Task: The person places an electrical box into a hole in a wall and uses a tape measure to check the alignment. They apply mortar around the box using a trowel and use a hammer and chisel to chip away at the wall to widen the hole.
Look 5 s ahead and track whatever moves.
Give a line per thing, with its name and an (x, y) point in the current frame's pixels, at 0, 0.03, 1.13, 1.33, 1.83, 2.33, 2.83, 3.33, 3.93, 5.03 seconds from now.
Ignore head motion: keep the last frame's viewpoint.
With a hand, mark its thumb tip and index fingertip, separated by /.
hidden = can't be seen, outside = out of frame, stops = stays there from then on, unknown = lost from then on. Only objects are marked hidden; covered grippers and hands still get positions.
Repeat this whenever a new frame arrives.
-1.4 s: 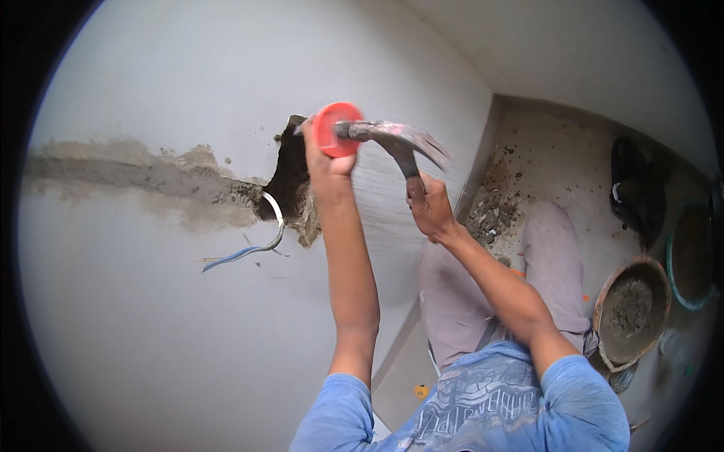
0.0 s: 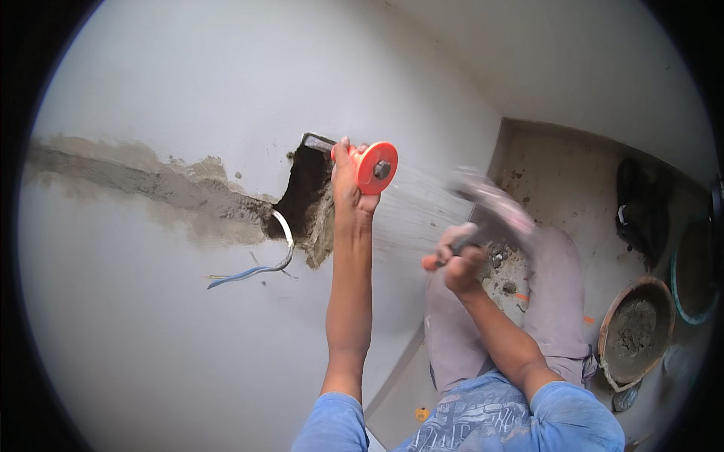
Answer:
chisel with orange hand guard: (355, 159) (357, 159) (343, 161) (366, 186) (384, 174) (380, 169) (372, 132) (371, 136) (377, 143) (370, 175)
claw hammer with black and orange handle: (473, 232) (504, 246) (426, 217) (472, 248) (525, 267) (543, 264) (501, 178) (460, 153) (481, 158) (547, 246)
left hand: (342, 140)/(351, 147) (344, 139)/(353, 146) (328, 142)/(334, 148) (354, 167)/(362, 173) (358, 165)/(375, 166) (359, 161)/(376, 162) (346, 128)/(362, 108) (352, 129)/(362, 116) (358, 137)/(368, 137) (349, 165)/(362, 167)
right hand: (480, 252)/(450, 243) (503, 265)/(462, 248) (422, 226)/(420, 218) (469, 260)/(473, 267) (529, 285)/(523, 290) (549, 288)/(539, 288) (488, 200)/(471, 195) (441, 195)/(477, 181) (477, 179)/(488, 180) (551, 249)/(547, 270)

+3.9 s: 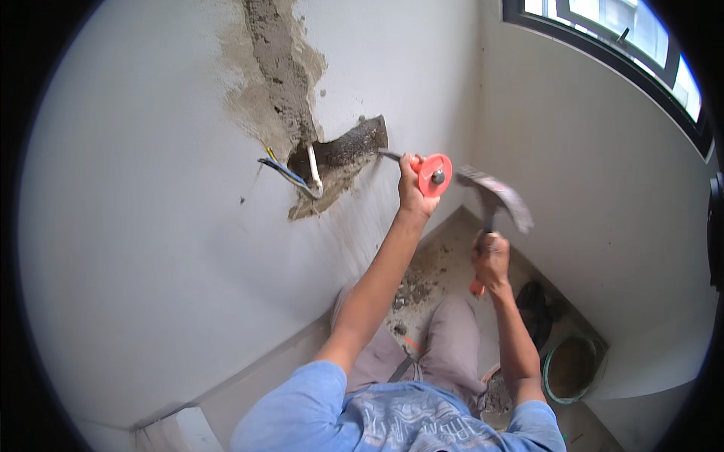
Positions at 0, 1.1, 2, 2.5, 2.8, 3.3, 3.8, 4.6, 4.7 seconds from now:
chisel with orange hand guard: (417, 167) (398, 183) (398, 175) (401, 175) (396, 178) (392, 175) (404, 172) (413, 167) (402, 164)
claw hammer with black and orange handle: (489, 223) (478, 300) (460, 327) (470, 311) (495, 331) (488, 330) (481, 300) (497, 300) (432, 231)
left hand: (409, 152)/(415, 158) (388, 165)/(396, 174) (392, 159)/(397, 167) (393, 165)/(403, 169) (392, 160)/(399, 167) (390, 157)/(392, 163) (401, 154)/(404, 159) (409, 150)/(414, 156) (399, 149)/(403, 154)
right hand: (488, 232)/(477, 237) (484, 301)/(467, 318) (463, 337)/(446, 350) (470, 329)/(460, 331) (476, 325)/(468, 313) (449, 299)/(457, 305) (437, 267)/(443, 268) (484, 281)/(455, 271) (434, 247)/(426, 259)

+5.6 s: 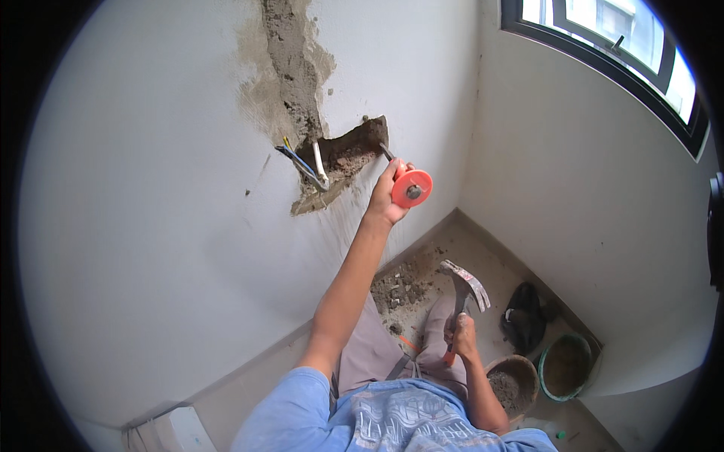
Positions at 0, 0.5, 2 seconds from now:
claw hammer with black and orange handle: (459, 306) (483, 290) (456, 219)
right hand: (463, 314)/(450, 330) (485, 303)/(471, 298) (461, 222)/(446, 241)

